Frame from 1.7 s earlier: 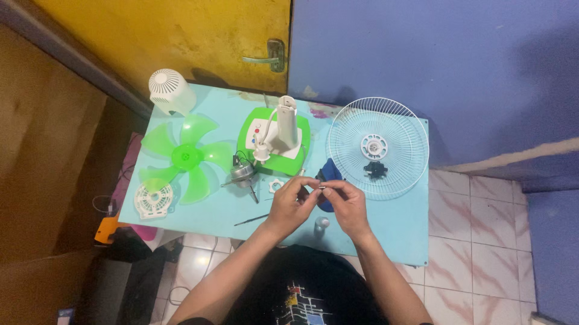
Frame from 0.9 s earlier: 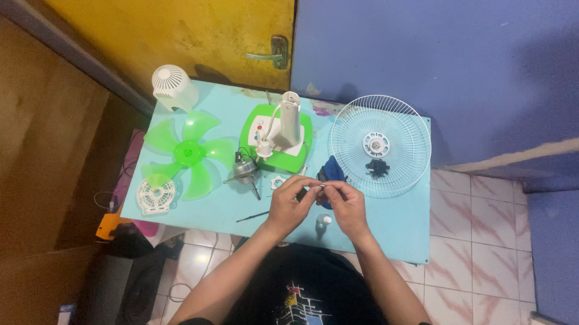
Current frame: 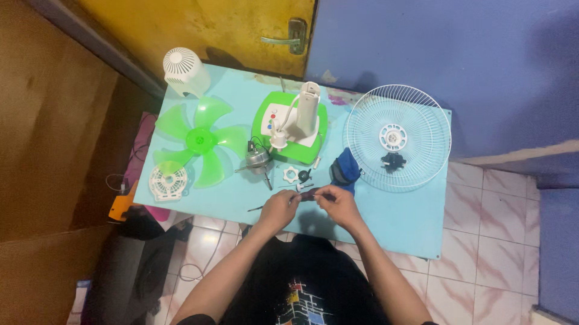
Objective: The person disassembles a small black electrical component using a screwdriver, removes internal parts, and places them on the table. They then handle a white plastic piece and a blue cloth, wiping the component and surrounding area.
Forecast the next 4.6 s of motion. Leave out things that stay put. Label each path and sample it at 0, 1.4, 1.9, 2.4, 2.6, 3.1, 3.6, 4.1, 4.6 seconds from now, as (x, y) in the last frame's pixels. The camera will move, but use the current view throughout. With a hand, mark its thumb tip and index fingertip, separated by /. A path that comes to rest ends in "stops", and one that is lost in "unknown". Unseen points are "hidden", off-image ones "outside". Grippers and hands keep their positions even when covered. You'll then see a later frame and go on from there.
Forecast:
black plastic gearbox: (393, 162) (393, 162) (393, 162) (393, 162) (393, 162) (400, 160) (437, 180) (431, 188) (418, 193)
small metal screw: (314, 194) (314, 172) hidden hidden hidden hidden hidden hidden hidden
left hand: (299, 198)/(298, 197) (298, 191)/(298, 178) (306, 188)/(308, 167) (325, 183)/(330, 159) (334, 181)/(340, 157) (369, 184)/(366, 163) (402, 187)/(403, 159) (389, 198)/(394, 172) (387, 208)/(379, 161)
right hand: (316, 198)/(315, 195) (316, 174)/(316, 171) (363, 192)/(365, 183) (380, 183)/(385, 174) (388, 165)/(399, 161) (382, 165)/(398, 152) (393, 185)/(420, 178) (386, 190)/(408, 183) (380, 200)/(402, 174)

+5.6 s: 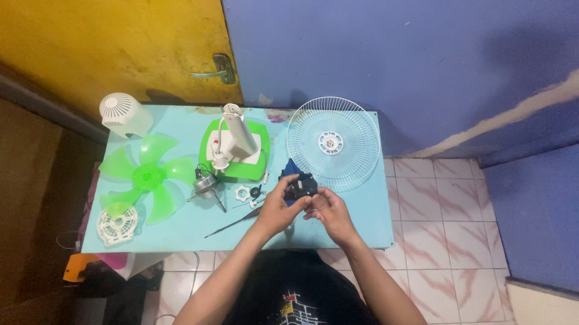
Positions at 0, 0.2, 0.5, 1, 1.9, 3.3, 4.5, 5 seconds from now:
black plastic gearbox: (303, 186) (298, 185) (298, 184) (297, 179) (233, 181) (252, 176) (256, 177) (261, 178)
red-handled screwdriver: (241, 220) (241, 220) (241, 220) (241, 220) (241, 220) (314, 169) (310, 160) (314, 153)
left hand: (309, 201)/(299, 177) (299, 193)/(294, 179) (295, 192)/(294, 180) (297, 188)/(293, 173) (236, 190)/(230, 169) (264, 189)/(257, 165) (268, 191)/(261, 166) (272, 191)/(267, 165)
right hand: (316, 194)/(307, 192) (304, 205)/(303, 197) (303, 202)/(298, 206) (313, 184)/(308, 205) (267, 219)/(264, 212) (342, 164)/(352, 145) (337, 152)/(358, 135) (346, 143)/(359, 123)

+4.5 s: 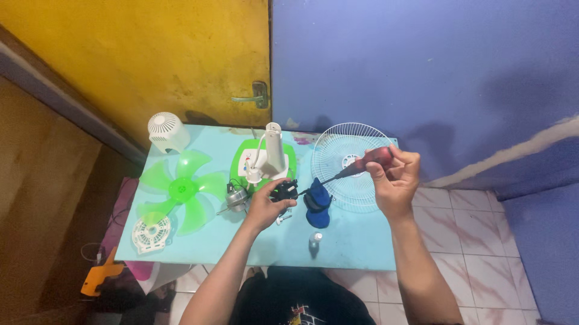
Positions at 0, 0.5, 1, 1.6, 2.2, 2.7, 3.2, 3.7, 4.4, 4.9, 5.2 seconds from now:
red-handled screwdriver: (345, 172) (350, 165) (353, 166) (351, 167) (350, 169) (343, 164) (354, 164) (352, 163) (349, 160) stops
right hand: (370, 165)/(389, 151) (380, 157)/(392, 140) (380, 154)/(403, 141) (377, 154)/(398, 140) (373, 158)/(397, 141) (365, 162)/(388, 139) (379, 155)/(408, 143) (376, 154)/(404, 140) (380, 145)/(397, 132) stops

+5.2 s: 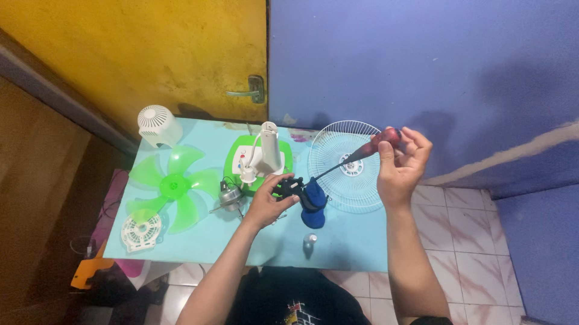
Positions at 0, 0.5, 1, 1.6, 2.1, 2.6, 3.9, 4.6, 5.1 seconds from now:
right hand: (383, 144)/(400, 133) (390, 146)/(403, 132) (384, 144)/(406, 130) (391, 146)/(404, 130) (389, 150)/(408, 132) (379, 149)/(406, 130) (386, 149)/(414, 137) (391, 148)/(409, 131) (384, 144)/(405, 132)

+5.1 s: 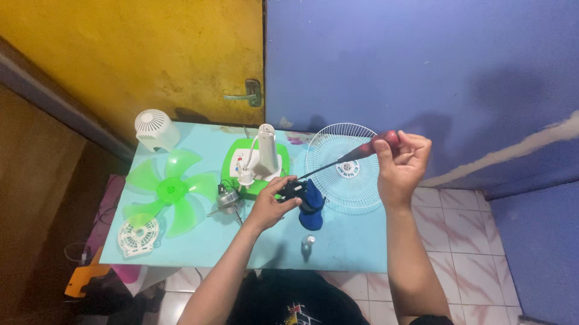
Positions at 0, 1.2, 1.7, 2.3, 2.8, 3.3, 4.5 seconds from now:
red-handled screwdriver: (348, 156) (345, 161) (342, 160) (343, 159) (346, 161) (349, 161) (327, 217)
right hand: (380, 144)/(400, 132) (376, 144)/(394, 137) (379, 148)/(390, 137) (376, 147)/(394, 134) (377, 146)/(394, 133) (382, 151)/(397, 132) (338, 231)/(343, 226)

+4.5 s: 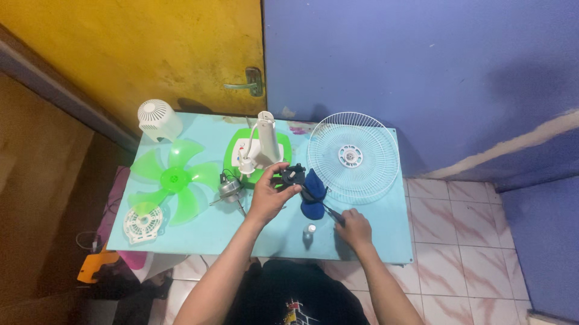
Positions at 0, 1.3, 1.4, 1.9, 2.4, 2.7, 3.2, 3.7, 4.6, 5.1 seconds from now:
black plastic gearbox: (291, 176) (303, 178) (303, 178) (303, 177) (302, 179) (294, 178) (288, 180) (288, 175) (297, 176) (295, 175)
left hand: (299, 188)/(289, 165) (316, 193)/(303, 168) (316, 193)/(303, 169) (315, 193)/(304, 167) (314, 193)/(302, 168) (303, 191)/(291, 167) (289, 194)/(283, 168) (284, 190)/(280, 166) (297, 186)/(295, 169) (297, 186)/(292, 168)
right hand: (339, 223)/(344, 218) (315, 173)/(318, 174) (317, 173)/(320, 174) (318, 172)/(319, 173) (317, 173)/(318, 173) (322, 174)/(321, 175) (300, 204)/(301, 202) (299, 193)/(300, 191) (307, 188)/(308, 182) (306, 185)/(310, 182)

